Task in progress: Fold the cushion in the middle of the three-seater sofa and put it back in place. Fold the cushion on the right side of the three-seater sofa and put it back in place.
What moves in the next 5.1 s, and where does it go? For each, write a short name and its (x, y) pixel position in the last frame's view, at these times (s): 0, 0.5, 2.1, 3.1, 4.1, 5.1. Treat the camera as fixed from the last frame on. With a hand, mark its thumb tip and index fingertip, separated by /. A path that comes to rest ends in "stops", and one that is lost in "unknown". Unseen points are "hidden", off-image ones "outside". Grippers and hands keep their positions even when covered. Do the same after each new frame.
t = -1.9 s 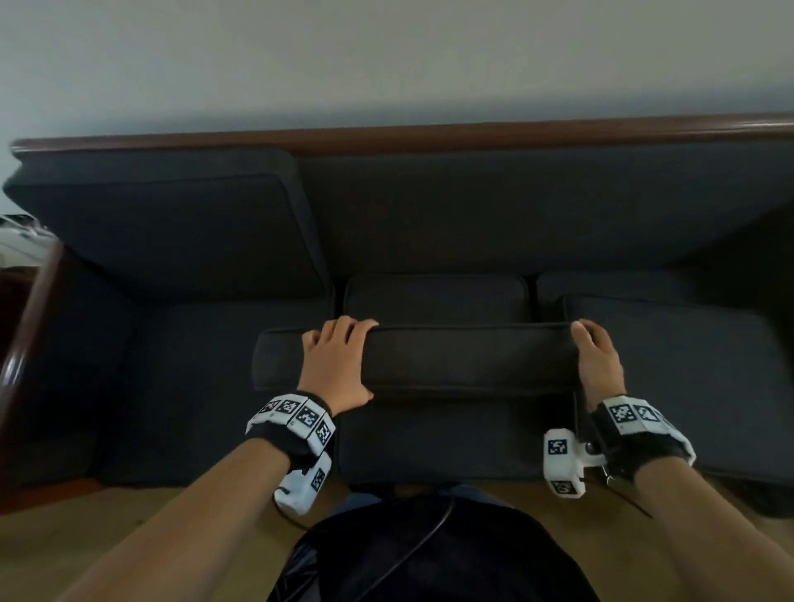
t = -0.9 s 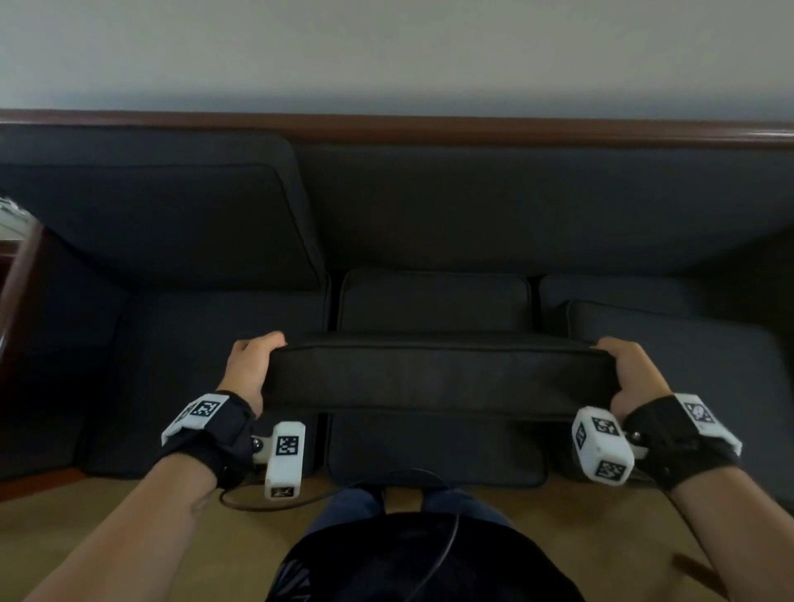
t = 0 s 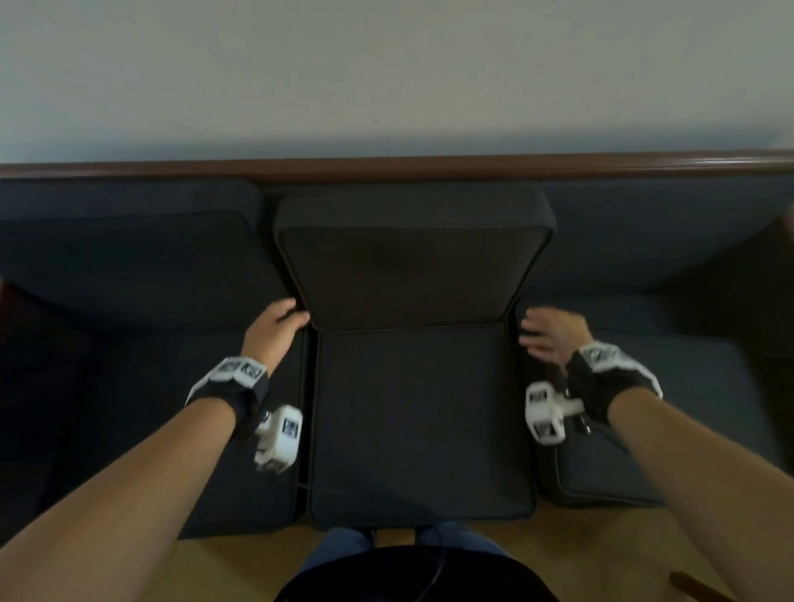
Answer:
dark grey sofa back cushion: (676, 397) (676, 397) (676, 397) (649, 413) (766, 407) (786, 404)

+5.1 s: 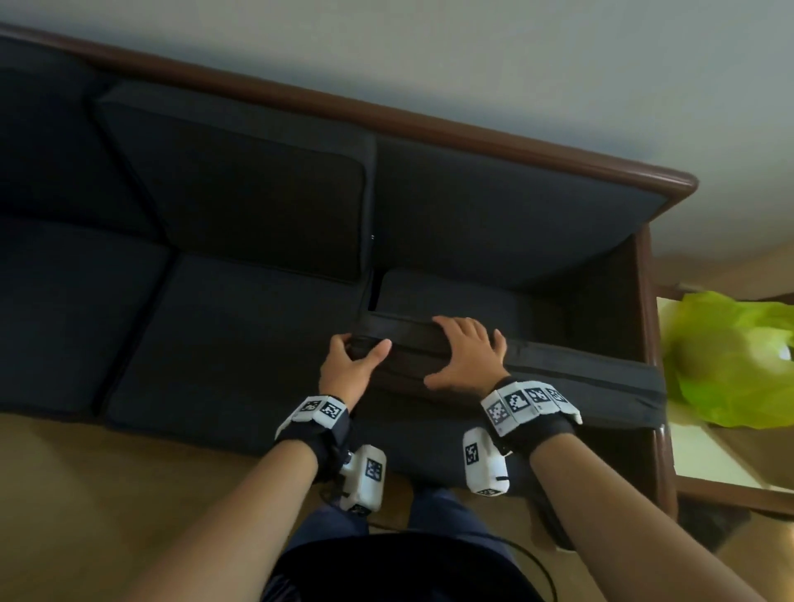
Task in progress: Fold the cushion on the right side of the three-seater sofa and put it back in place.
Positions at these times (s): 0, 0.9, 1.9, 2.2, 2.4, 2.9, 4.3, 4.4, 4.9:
dark grey sofa back cushion: (509, 379) (452, 380) (534, 334) (534, 325) (584, 350) (618, 397) (482, 423) (483, 422) (525, 372)
left hand: (387, 341)/(359, 340) (350, 384)/(348, 307) (498, 302)/(496, 261) (466, 283)/(458, 232) (523, 328)/(511, 240) (498, 399)/(497, 310) (360, 345)/(353, 358) (367, 347)/(366, 359) (401, 299)/(399, 312)
right hand: (422, 379)/(438, 318) (444, 396)/(464, 327) (617, 316)/(631, 330) (610, 314)/(626, 322) (557, 304)/(565, 283) (654, 358)/(643, 341) (626, 434)/(616, 463) (626, 434)/(618, 463) (657, 383)/(649, 402)

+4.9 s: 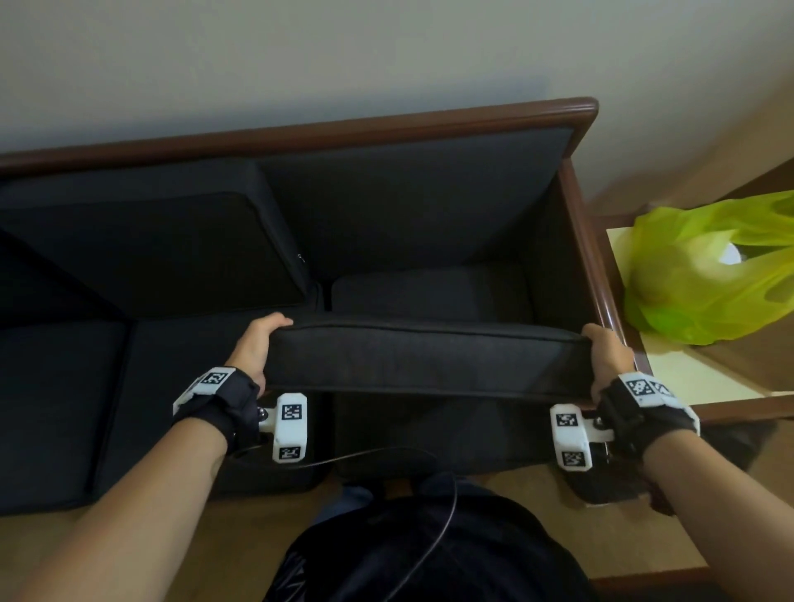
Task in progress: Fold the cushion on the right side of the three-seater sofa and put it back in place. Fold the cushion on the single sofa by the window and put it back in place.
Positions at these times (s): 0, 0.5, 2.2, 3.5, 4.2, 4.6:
dark grey sofa back cushion: (428, 360) (450, 227) (414, 218) hidden hidden hidden
left hand: (294, 321)/(298, 333) (346, 231)/(309, 225) unknown
right hand: (582, 329)/(589, 349) (544, 242)/(571, 214) unknown

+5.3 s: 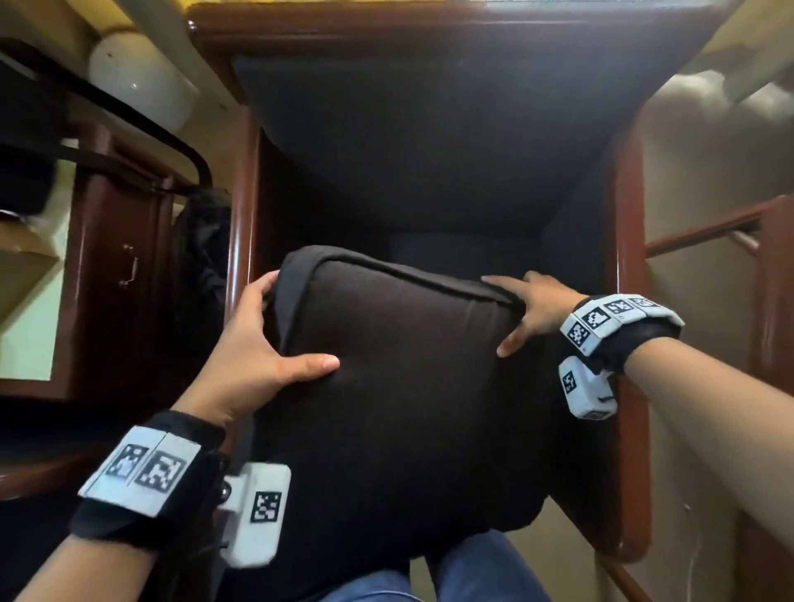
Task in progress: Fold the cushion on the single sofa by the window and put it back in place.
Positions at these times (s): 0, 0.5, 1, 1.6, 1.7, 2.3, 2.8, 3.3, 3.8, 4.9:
dark grey armchair back cushion: (397, 416) (402, 461) (382, 468) (369, 380) (372, 371) (355, 389) (404, 347) (468, 313) (583, 398) (454, 369)
left hand: (340, 364)/(292, 271) (350, 544)/(294, 368) outside/(130, 404) (378, 430)/(324, 222) (392, 431)/(328, 231) (215, 455)/(188, 345) (266, 389)/(264, 245) (298, 377)/(208, 233) (486, 453)/(441, 278) (375, 392)/(381, 288)
right hand: (496, 356)/(482, 277) (495, 423)/(449, 334) (477, 468)/(514, 380) (384, 424)/(444, 204) (392, 418)/(451, 225) (430, 468)/(503, 286) (605, 334)/(628, 218) (761, 265)/(743, 259) (761, 306)/(712, 248) outside

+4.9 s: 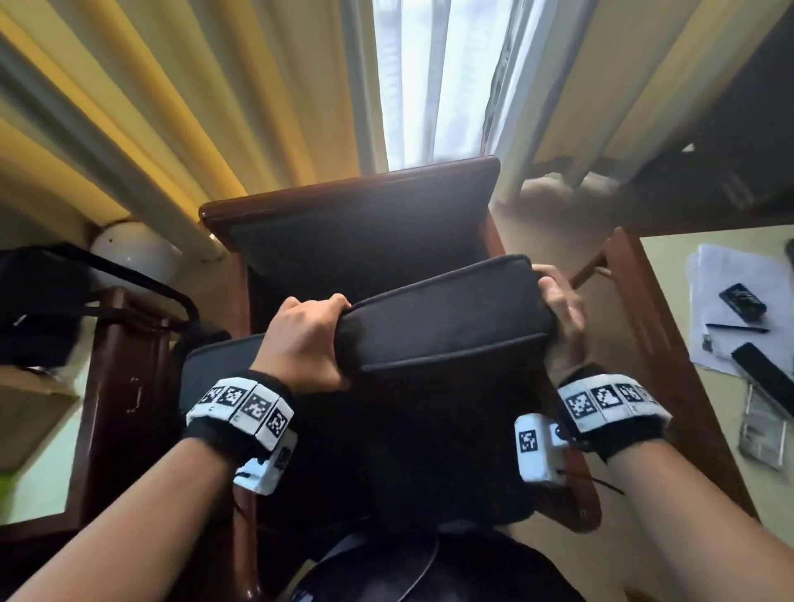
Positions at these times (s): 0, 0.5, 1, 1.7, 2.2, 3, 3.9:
dark grey armchair back cushion: (391, 360) (379, 367) (386, 385) (385, 385) (372, 273) (368, 250) (377, 261)
left hand: (348, 385)/(341, 325) (340, 390)/(333, 341) (354, 425)/(336, 373) (222, 392)/(218, 419) (180, 258)/(164, 275) (277, 227)/(234, 222) unknown
right hand: (539, 275)/(513, 272) (521, 281)/(497, 295) (522, 293)/(499, 312) (512, 274)/(484, 301) (532, 175)/(508, 203) (453, 191)/(493, 198) unknown

